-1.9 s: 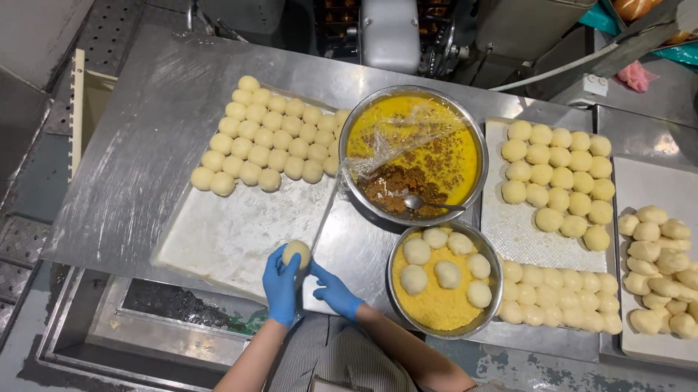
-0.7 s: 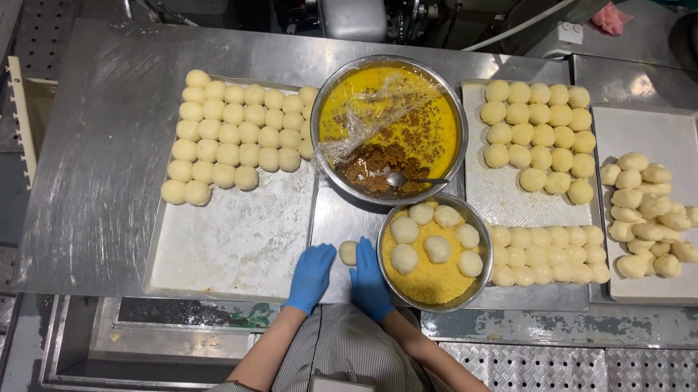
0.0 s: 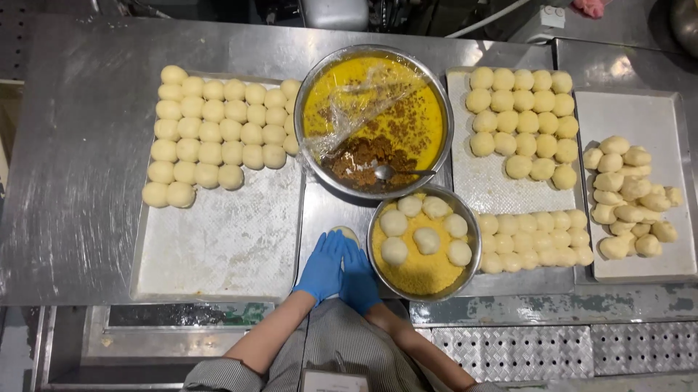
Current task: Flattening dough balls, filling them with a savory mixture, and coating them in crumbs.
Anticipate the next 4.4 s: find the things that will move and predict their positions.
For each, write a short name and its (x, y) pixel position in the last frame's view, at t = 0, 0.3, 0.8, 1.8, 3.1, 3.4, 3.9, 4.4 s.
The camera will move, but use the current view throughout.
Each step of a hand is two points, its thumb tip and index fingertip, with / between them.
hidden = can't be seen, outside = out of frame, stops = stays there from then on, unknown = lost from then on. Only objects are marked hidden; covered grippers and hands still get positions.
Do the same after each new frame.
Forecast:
dough ball (filled bun): (345, 238) (344, 244) (339, 253) (343, 245) hidden (345, 250) (345, 250) (353, 258)
left hand: (338, 271)/(342, 242) (333, 266)/(342, 237) (334, 256)/(341, 228) (334, 283)/(336, 252) (343, 258)/(344, 234) (335, 282)/(331, 252) (331, 303)/(342, 270) (353, 239)/(349, 232)
right hand: (343, 273)/(344, 246) (343, 272)/(342, 244) (344, 263)/(343, 234) (349, 282)/(351, 252) (345, 256)/(348, 229) (351, 286)/(360, 257) (346, 306)/(353, 275) (347, 295)/(348, 275)

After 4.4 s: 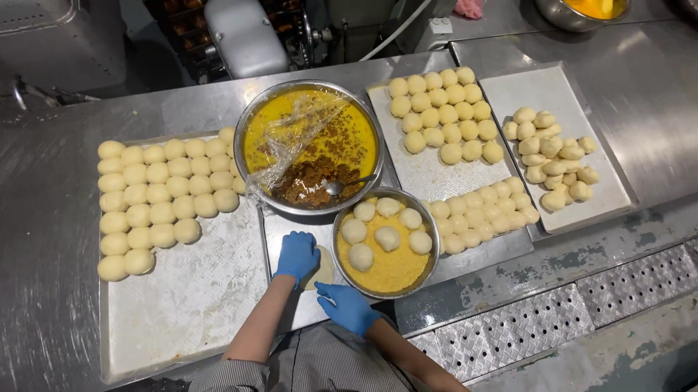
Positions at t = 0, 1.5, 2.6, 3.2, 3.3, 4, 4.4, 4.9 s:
dough ball (filled bun): (320, 268) (366, 271) (355, 247) (367, 257) (361, 243) (339, 254) (315, 255) (282, 242)
left hand: (316, 250)/(310, 244) (332, 249)/(349, 238) (360, 243)/(357, 232) (365, 268)/(370, 253) (363, 254)/(366, 244) (335, 257)/(345, 243) (298, 257)/(316, 246) (271, 249)/(281, 234)
right hand: (319, 302)/(317, 284) (381, 249)/(382, 234) (379, 241)/(366, 233) (376, 231)/(373, 207) (382, 224)/(373, 211) (360, 230)/(357, 205) (336, 204)/(342, 175) (353, 182)/(352, 179)

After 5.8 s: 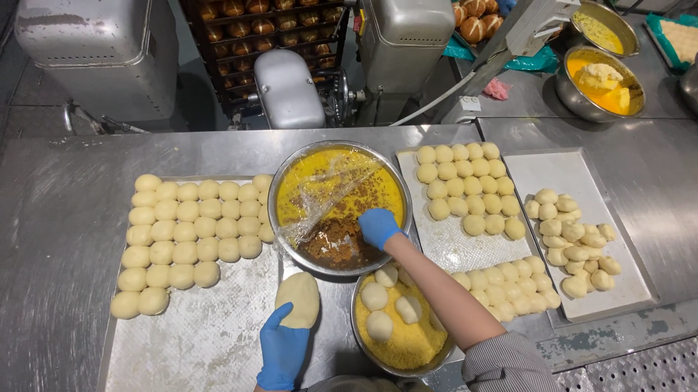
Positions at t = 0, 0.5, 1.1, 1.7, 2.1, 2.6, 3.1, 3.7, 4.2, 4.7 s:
dough ball (filled bun): (298, 301) (288, 302) (291, 303) (286, 305) (287, 303) (288, 302) (302, 270) (282, 287) (279, 283) (318, 256)
metal spoon: (357, 225) (354, 249) (349, 252) (348, 243) (347, 243) (345, 254) (354, 245) (346, 246) (348, 253) (332, 251)
left hand: (292, 312)/(296, 296) (284, 314)/(288, 298) (282, 312)/(292, 295) (276, 315)/(285, 297) (277, 314)/(287, 297) (270, 307)/(283, 291) (283, 269)/(298, 256) (264, 289)/(278, 274) (259, 285)/(274, 269) (299, 252)/(316, 239)
right hand: (369, 225)/(369, 227) (365, 260)/(364, 260) (362, 256)/(363, 258) (354, 260)/(354, 258) (355, 257)/(354, 256) (356, 262)/(350, 255) (369, 247)/(364, 242) (355, 262)/(354, 262) (361, 258)/(357, 257) (355, 275)/(350, 258)

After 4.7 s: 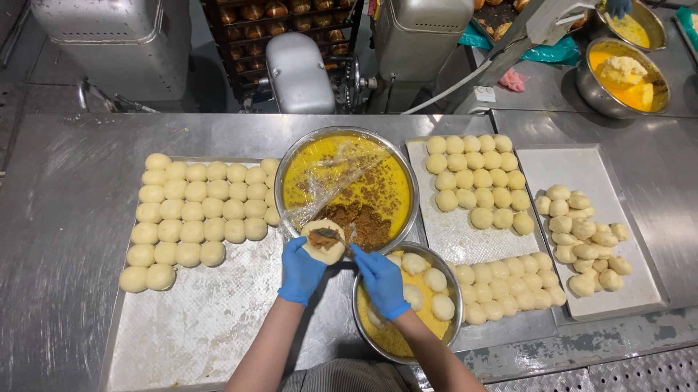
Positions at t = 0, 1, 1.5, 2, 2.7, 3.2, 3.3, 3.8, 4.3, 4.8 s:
dough ball (filled bun): (323, 242) (283, 260) (299, 250) (263, 273) (331, 232) (309, 240) (312, 242) (362, 274) (437, 309) (511, 387)
metal spoon: (336, 237) (347, 242) (343, 231) (329, 241) (335, 233) (374, 231) (377, 232) (379, 238) stops
left hand: (303, 237)/(321, 225) (265, 258)/(278, 244) (284, 246)/(298, 234) (245, 273)/(256, 257) (310, 225)/(328, 212) (303, 234)/(306, 217) (308, 238)/(308, 220) (367, 277)/(362, 248) (441, 311)/(440, 285) (529, 384)/(539, 363)
right hand: (358, 262)/(354, 245) (366, 247)/(359, 243) (358, 241)/(354, 232) (343, 249)/(337, 241) (354, 267)/(350, 247) (386, 237)/(387, 229) (389, 235)/(392, 229) (392, 287)/(394, 273) (452, 335)/(458, 323) outside/(521, 390)

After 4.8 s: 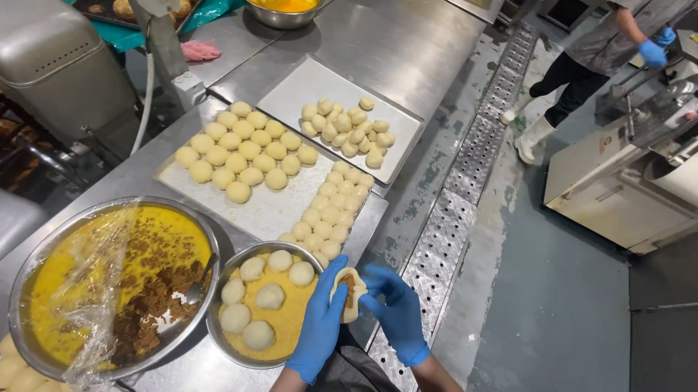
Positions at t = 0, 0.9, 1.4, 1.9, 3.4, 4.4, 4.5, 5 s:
dough ball (filled bun): (348, 294) (280, 330) (271, 321) (269, 318) (276, 319) (247, 346) (245, 341) (252, 337)
left hand: (343, 286)/(344, 262) (272, 315)/(276, 289) (265, 321)/(265, 303) (263, 326)/(263, 306) (269, 327)/(269, 309) (228, 322)/(253, 317) (223, 327)/(246, 320) (229, 322)/(250, 314)
right hand: (365, 301)/(363, 283) (296, 320)/(290, 305) (282, 324)/(270, 318) (276, 325)/(268, 319) (277, 324)/(275, 312) (254, 352)/(228, 338) (250, 354)/(226, 338) (251, 343)/(242, 330)

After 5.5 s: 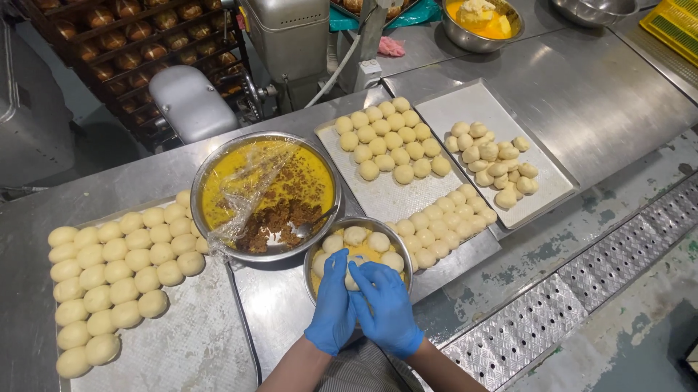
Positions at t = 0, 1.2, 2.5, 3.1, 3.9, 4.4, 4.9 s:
dough ball (filled bun): (354, 275) (355, 277) hidden (383, 284) stops
dough ball: (153, 304) (153, 304) (153, 304) (150, 301) (278, 316) (275, 312) (274, 310)
left hand: (338, 256)/(355, 252) (334, 261)/(351, 250) (286, 284)/(285, 273) (133, 302)/(145, 301) (283, 319)/(275, 313) (294, 341)/(289, 322) (291, 334)/(279, 309)
right hand: (357, 294)/(355, 267) (360, 304)/(357, 288) (364, 282)/(367, 259) (305, 320)/(295, 312) (286, 320)/(287, 295) (307, 345)/(293, 324) (304, 337)/(291, 313)

